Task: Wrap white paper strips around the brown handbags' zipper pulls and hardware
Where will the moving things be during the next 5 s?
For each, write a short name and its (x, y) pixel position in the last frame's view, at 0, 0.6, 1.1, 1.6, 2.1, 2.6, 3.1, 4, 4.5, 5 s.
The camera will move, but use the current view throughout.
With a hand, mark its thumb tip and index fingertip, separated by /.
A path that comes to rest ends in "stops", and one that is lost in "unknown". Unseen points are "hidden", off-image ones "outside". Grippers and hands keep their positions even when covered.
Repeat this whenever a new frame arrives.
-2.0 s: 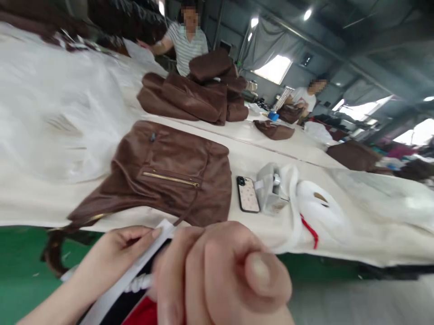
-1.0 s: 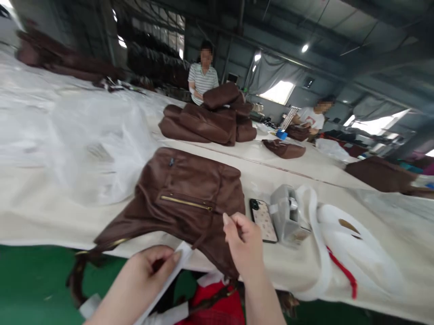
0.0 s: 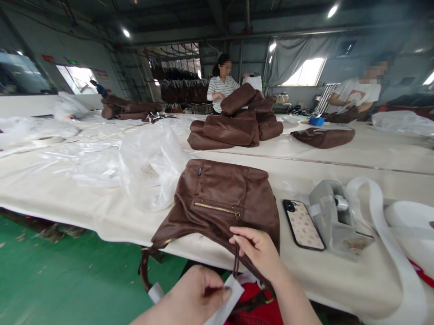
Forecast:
long white paper strip: (226, 302) (207, 279) (210, 268) (215, 262) (235, 218) (236, 219) (237, 221) (201, 286) (185, 263) (203, 260)
left hand: (231, 288)/(208, 302) (227, 234)/(220, 254) (234, 220)/(229, 237) (234, 218)/(238, 228) (233, 220)/(237, 225) (232, 229)/(235, 227) (233, 233)/(237, 225) (233, 227)/(232, 236) (227, 220)/(224, 224) (231, 221)/(228, 227)
right hand: (237, 235)/(229, 231) (244, 227)/(239, 216) (246, 224)/(243, 221) (239, 220)/(237, 232) (237, 218)/(238, 231) (236, 221)/(237, 231) (236, 220)/(237, 233) (235, 223)/(235, 233) unknown

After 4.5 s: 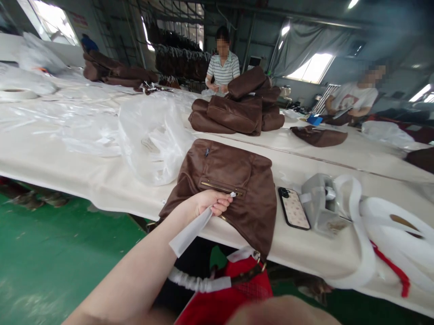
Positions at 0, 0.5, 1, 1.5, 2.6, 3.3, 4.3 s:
brown leather handbag: (225, 185) (227, 179) (223, 179) (225, 181) (225, 175) stops
long white paper strip: (192, 231) (207, 230) (214, 232) (211, 237) (205, 251) (206, 257) (194, 234)
left hand: (231, 199)/(229, 201) (235, 199)/(231, 204) (230, 202)/(233, 208) (230, 202)/(233, 208) (232, 206)/(233, 212) (237, 204)/(236, 212) (227, 215)/(230, 206)

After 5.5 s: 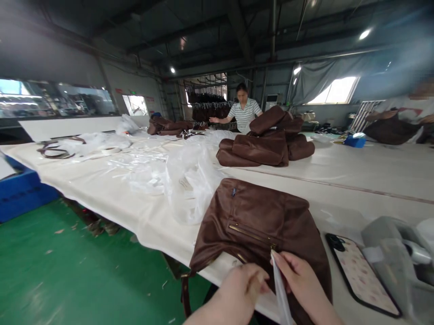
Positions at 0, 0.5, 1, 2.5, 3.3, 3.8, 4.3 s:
brown leather handbag: (259, 230) (259, 230) (255, 228) outside (402, 163) stops
brown leather handbag: (260, 149) (260, 149) (260, 149) (260, 149) (260, 149) (253, 147) (253, 159)
long white paper strip: (281, 293) (279, 318) (278, 316) (278, 316) hidden hidden hidden
left hand: (260, 265)/(265, 281) (202, 211)/(200, 218) stops
right hand: (272, 254)/(275, 271) (274, 265)/(275, 268) (305, 256)/(308, 251) outside (295, 177)/(304, 175) (262, 163)/(268, 152) (256, 177)/(263, 179)

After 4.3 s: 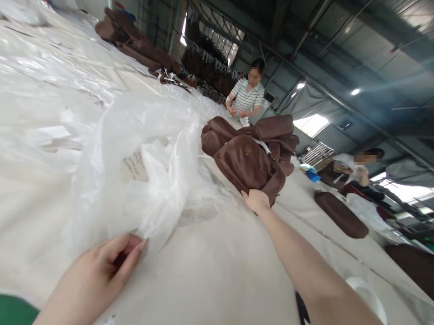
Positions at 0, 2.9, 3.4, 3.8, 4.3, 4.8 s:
brown leather handbag: (250, 167) outside (242, 316) stops
left hand: (144, 247)/(138, 253) outside/(224, 324) outside outside outside outside
right hand: (244, 191)/(249, 196) outside outside outside outside outside

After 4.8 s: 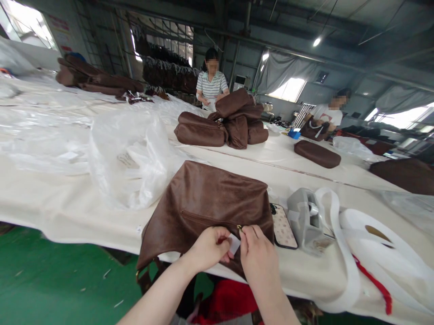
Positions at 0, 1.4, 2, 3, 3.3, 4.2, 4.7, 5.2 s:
small white paper piece: (234, 245) (236, 234) (229, 233) (230, 230) (230, 231) (233, 231) (231, 233) (228, 231)
left hand: (231, 245)/(233, 248) (236, 228)/(238, 238) (229, 228)/(232, 234) (226, 230)/(231, 232) (226, 230)/(229, 233) (227, 238)/(229, 233) (225, 239)/(230, 233) (230, 232)/(228, 232)
right hand: (245, 234)/(241, 235) (246, 237)/(240, 232) (233, 232)/(231, 239) (231, 230)/(228, 240) (230, 229)/(228, 238) (232, 229)/(233, 239) (231, 229)/(230, 240) (232, 232)/(227, 240)

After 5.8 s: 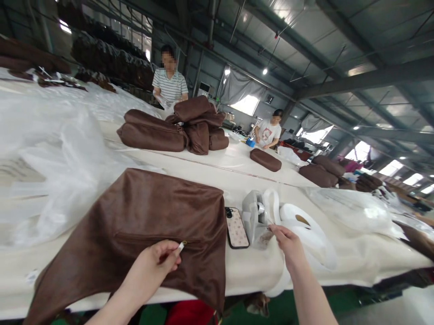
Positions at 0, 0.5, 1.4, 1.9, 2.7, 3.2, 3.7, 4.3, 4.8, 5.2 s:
brown leather handbag: (153, 230) (153, 230) (153, 230) (153, 230) (153, 230) (153, 230) (153, 230) (157, 224) (158, 222) (150, 232)
small white paper piece: (180, 247) (181, 247) (177, 255) (178, 253) (181, 252) (180, 251) (185, 251) (199, 242) hidden hidden
left hand: (184, 253)/(181, 256) (185, 252)/(181, 256) (171, 261)/(173, 250) (174, 260)/(182, 257) (177, 262)/(180, 250) (175, 262)/(185, 251) (172, 251)/(182, 249) (190, 231)/(190, 236) (189, 237)/(192, 241) (191, 233)/(194, 230)

